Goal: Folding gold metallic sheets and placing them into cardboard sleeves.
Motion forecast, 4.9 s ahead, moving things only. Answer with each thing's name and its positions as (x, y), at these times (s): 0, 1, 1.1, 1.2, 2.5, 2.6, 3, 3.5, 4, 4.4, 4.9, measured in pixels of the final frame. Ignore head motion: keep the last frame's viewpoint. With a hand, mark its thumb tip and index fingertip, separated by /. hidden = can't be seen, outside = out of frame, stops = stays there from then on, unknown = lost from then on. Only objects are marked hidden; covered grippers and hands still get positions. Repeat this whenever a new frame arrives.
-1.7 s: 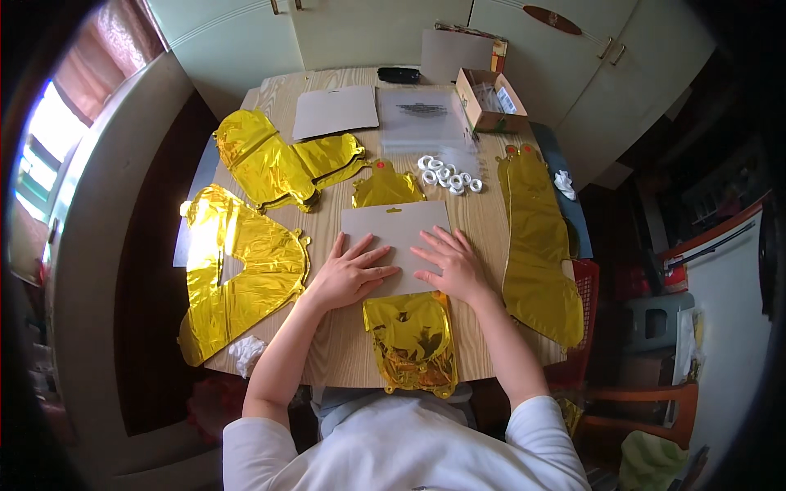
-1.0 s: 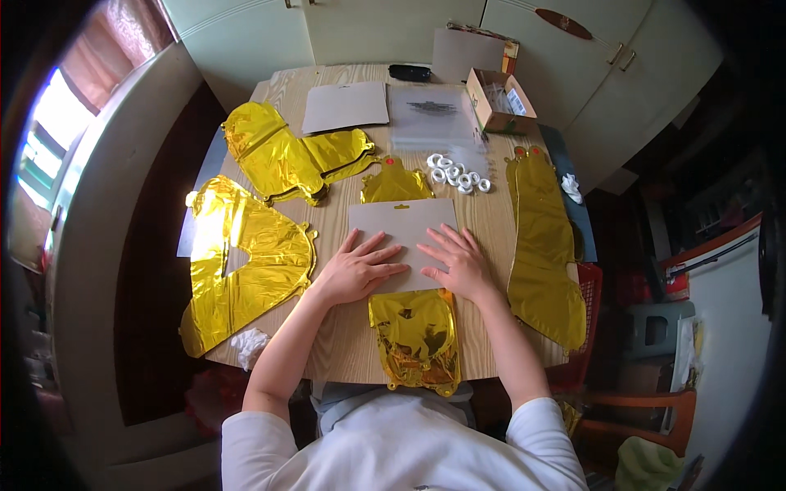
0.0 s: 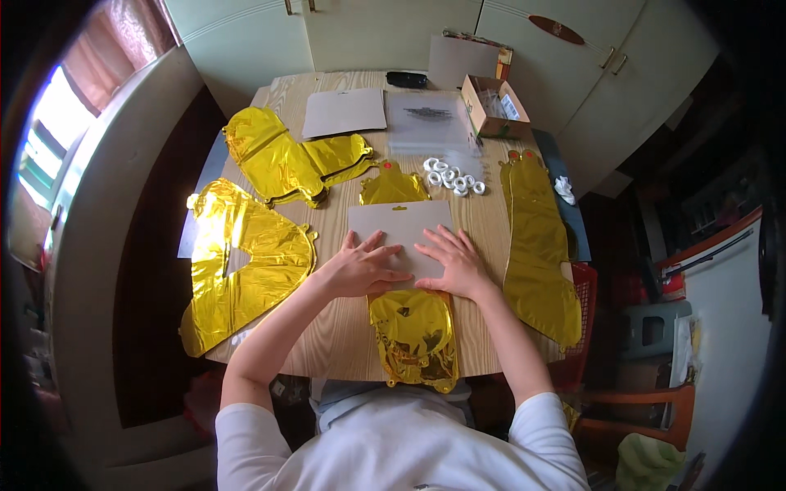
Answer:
gold foil balloon sheet: (413, 318) (410, 319) (410, 319) (408, 318) (399, 266) (401, 275) (401, 304) (404, 306) (402, 310) stops
printed FALL cardboard card with grey back: (403, 245) (406, 245) (405, 245) (405, 245) (401, 269) (402, 279) (402, 310) (403, 311) (400, 317) stops
left hand: (388, 290)/(408, 276) (388, 290)/(408, 275) (388, 291)/(408, 275) (388, 289)/(408, 275) (363, 304)/(380, 288) (363, 312)/(380, 296) (352, 354)/(365, 337) (377, 350)/(366, 337) (376, 352)/(362, 348) (418, 399)/(421, 370) (416, 399)/(419, 359)
right hand: (419, 284)/(418, 245) (450, 328)/(437, 322) (449, 323)/(436, 317) (445, 316)/(433, 310) (427, 285)/(442, 277) (429, 306)/(443, 292) (429, 352)/(441, 341) stops

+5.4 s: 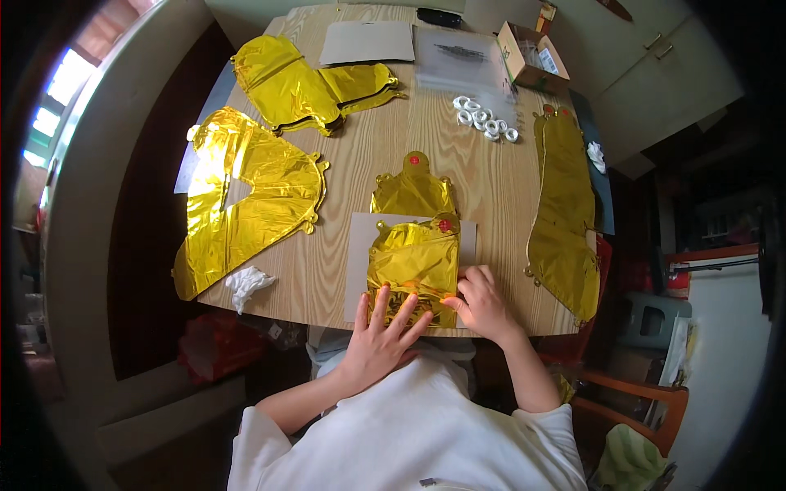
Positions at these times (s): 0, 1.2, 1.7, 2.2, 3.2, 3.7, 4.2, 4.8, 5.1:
printed FALL cardboard card with grey back: (411, 268) (413, 268) (413, 268) (413, 268) (415, 265) (520, 157) (494, 195) stops
right hand: (446, 300)/(457, 290) (427, 315)/(424, 284) (434, 275)/(440, 235) unknown

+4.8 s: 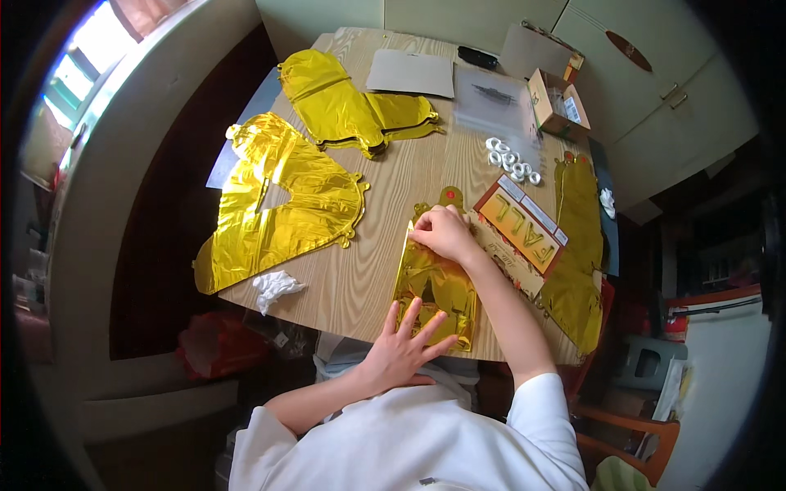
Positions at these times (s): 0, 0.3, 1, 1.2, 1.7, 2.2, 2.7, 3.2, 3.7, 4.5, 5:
printed FALL cardboard card with grey back: (513, 236) (513, 236) (513, 236) (513, 236) (513, 236) (513, 236) (513, 236) (513, 236) (513, 236) (514, 229) (512, 254)
right hand: (409, 236)/(420, 233) (408, 234)/(417, 232) (406, 254)/(407, 243) (400, 315)/(394, 292) (396, 269)/(404, 244) (402, 235)/(409, 213) (474, 312)/(468, 294) (458, 325)/(461, 294) (472, 264)/(476, 238) (546, 204)/(548, 203) (522, 252)/(547, 219)

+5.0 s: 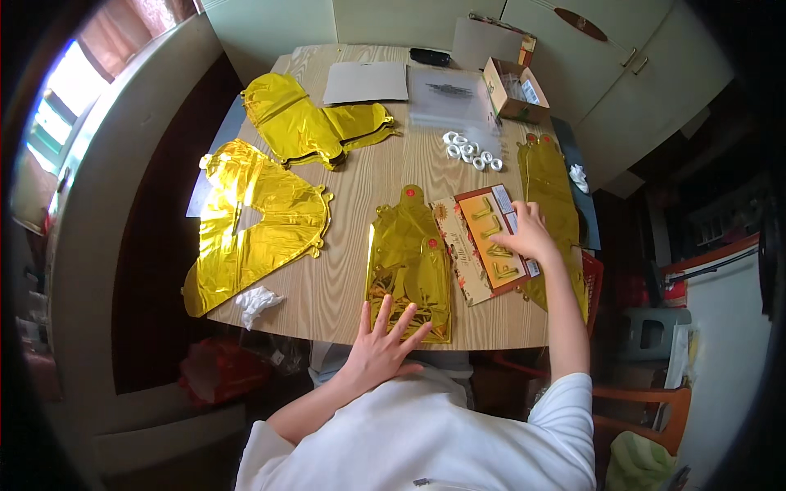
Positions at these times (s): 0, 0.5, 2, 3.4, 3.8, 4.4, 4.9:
gold foil balloon sheet: (409, 266) (410, 265) (407, 241) (406, 233) stops
printed FALL cardboard card with grey back: (485, 243) (501, 222) (406, 317) (409, 309) (409, 308) hidden hidden
left hand: (419, 369)/(430, 323) (420, 368)/(430, 323) (422, 347)/(419, 304) (429, 340)/(421, 295) (429, 340)/(426, 293) unknown
right hand: (494, 239)/(516, 203) (532, 201)/(534, 186) (437, 269)/(429, 253) (429, 241)/(436, 231) (432, 238)/(441, 234) (429, 246)/(430, 235) (429, 248)/(429, 238)

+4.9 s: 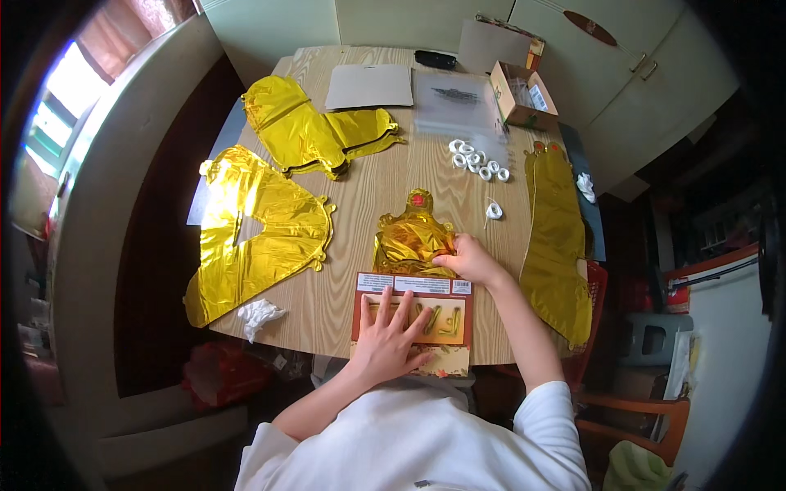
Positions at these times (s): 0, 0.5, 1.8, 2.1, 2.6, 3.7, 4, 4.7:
gold foil balloon sheet: (414, 243) (414, 243) (414, 251) (414, 251) (404, 308) (420, 320) (421, 323) (413, 318)
right hand: (433, 260)/(433, 249) (431, 261)/(434, 255) (430, 272)/(431, 255) (430, 274)/(431, 256) (434, 304)/(427, 297) (433, 322)/(424, 309) (435, 343)/(428, 316) (420, 328)/(435, 290)

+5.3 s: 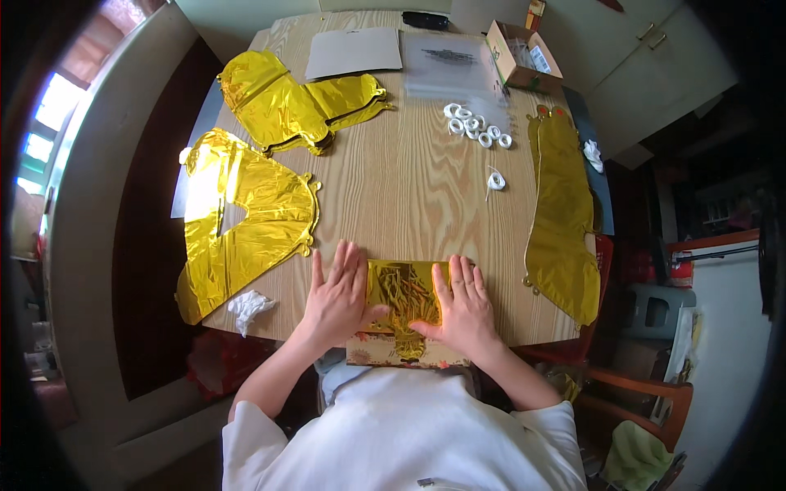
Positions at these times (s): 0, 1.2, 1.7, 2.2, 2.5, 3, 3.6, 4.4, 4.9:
gold foil balloon sheet: (404, 298) (410, 296) (410, 297) (411, 297) (411, 297) (411, 297) (417, 299) (422, 293) (423, 291)
left hand: (382, 303)/(360, 254) (423, 300)/(438, 261) (423, 297)/(437, 262) unknown
right hand: (414, 325)/(440, 263) (420, 309)/(427, 299) (425, 302)/(426, 299) (421, 306)/(421, 300) (422, 305)/(423, 298) (418, 322)/(422, 313) (420, 362)/(415, 341) (387, 347)/(400, 315) (413, 332)/(411, 319)

